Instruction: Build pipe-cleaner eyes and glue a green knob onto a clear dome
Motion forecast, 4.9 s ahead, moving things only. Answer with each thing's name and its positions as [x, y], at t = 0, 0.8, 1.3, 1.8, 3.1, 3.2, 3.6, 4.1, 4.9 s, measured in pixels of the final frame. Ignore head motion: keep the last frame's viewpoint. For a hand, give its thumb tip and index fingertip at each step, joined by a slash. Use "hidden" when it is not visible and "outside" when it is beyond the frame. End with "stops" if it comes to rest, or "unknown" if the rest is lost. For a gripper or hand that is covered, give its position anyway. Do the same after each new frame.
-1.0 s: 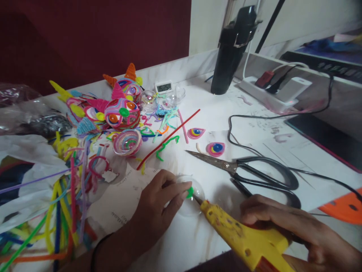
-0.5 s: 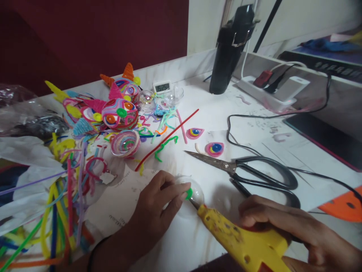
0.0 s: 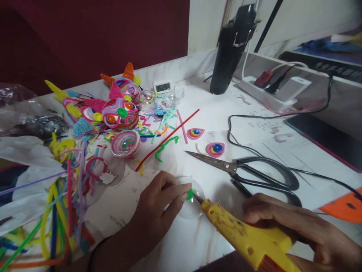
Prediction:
yellow hot glue gun: [249, 239] [255, 228] [280, 161] [253, 127] [256, 134] stops
right hand: [268, 255]/[253, 219] [272, 243]/[258, 213] [305, 173]/[292, 155] [266, 132]/[261, 124] [211, 220]/[191, 202] [210, 221]/[191, 202] [213, 214]/[192, 199] [215, 215]/[193, 200] [245, 213]/[232, 211]

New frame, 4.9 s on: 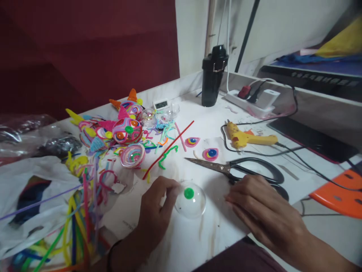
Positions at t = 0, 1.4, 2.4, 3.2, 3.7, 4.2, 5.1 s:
yellow hot glue gun: [244, 138] [244, 138] [244, 138] [236, 135] [259, 123] [282, 137] [253, 185]
clear dome with green knob: [189, 200] [195, 200] [188, 196] [191, 198] [194, 200] [195, 197] [197, 195]
left hand: [175, 188]/[180, 190] [208, 223]/[186, 177] [185, 207]/[186, 174] unknown
right hand: [236, 203]/[225, 202] [261, 224]/[259, 228] [271, 204]/[267, 210] [248, 139]/[242, 134] [268, 134]/[261, 121] [285, 168]/[273, 159] [270, 206]/[250, 193]

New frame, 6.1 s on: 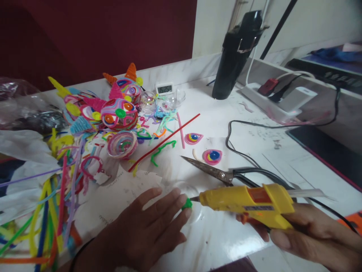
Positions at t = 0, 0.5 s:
right hand: [271, 234]/[246, 210] [271, 238]/[248, 218]

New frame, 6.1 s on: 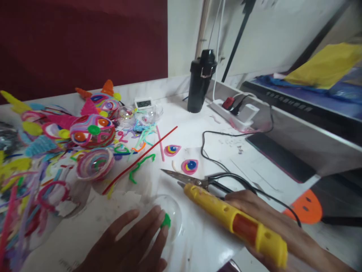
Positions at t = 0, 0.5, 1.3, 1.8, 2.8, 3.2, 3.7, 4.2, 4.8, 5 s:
yellow hot glue gun: [235, 219] [211, 150] [217, 153] stops
clear dome with green knob: [164, 219] [164, 223] [159, 227] [162, 225] [163, 224] [161, 229] [165, 231] [164, 234] [166, 223] [167, 229]
left hand: [165, 256]/[166, 234] [164, 247]/[167, 230] [162, 261]/[168, 239] [163, 259]/[169, 236] [161, 255]/[168, 233] [156, 257]/[163, 228] [170, 265]/[174, 223] [161, 241]/[163, 201] [178, 244]/[160, 199] [177, 259]/[156, 201]
right hand: [257, 255]/[239, 205] [225, 154]/[217, 147] [189, 245]/[171, 230] [193, 242]/[172, 228] [201, 242]/[178, 230] [213, 247]/[194, 237] [228, 260]/[208, 244] outside/[235, 267] outside outside

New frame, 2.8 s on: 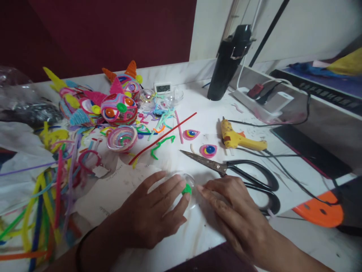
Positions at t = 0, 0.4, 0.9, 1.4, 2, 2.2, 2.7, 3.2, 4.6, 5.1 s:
clear dome with green knob: [183, 191] [183, 192] [180, 193] [178, 194] [180, 187] [183, 190] [184, 190] [183, 194] [189, 196] [189, 197]
left hand: [180, 215]/[188, 200] [180, 213]/[186, 192] [191, 222]/[194, 191] [182, 204]/[186, 172] [194, 211]/[180, 172] [193, 222]/[178, 173] [195, 218]/[179, 179] [192, 220]/[183, 172] [185, 217]/[182, 175] [182, 217]/[182, 182]
right hand: [219, 209]/[201, 195] [231, 214]/[215, 202] [246, 225]/[228, 209] [267, 245]/[254, 228] [273, 262]/[260, 252] [268, 257]/[255, 249] [255, 238]/[250, 232] [270, 242]/[260, 237] [212, 217]/[210, 197] [209, 217]/[206, 187]

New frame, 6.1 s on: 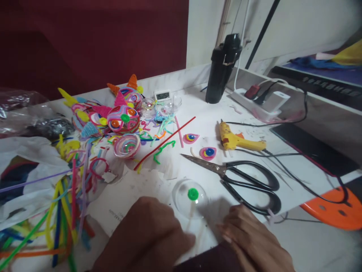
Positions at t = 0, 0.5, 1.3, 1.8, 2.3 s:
right hand: [230, 235]/[220, 234] outside [222, 228]/[214, 214] [202, 215]/[191, 198] [205, 217]/[192, 200]

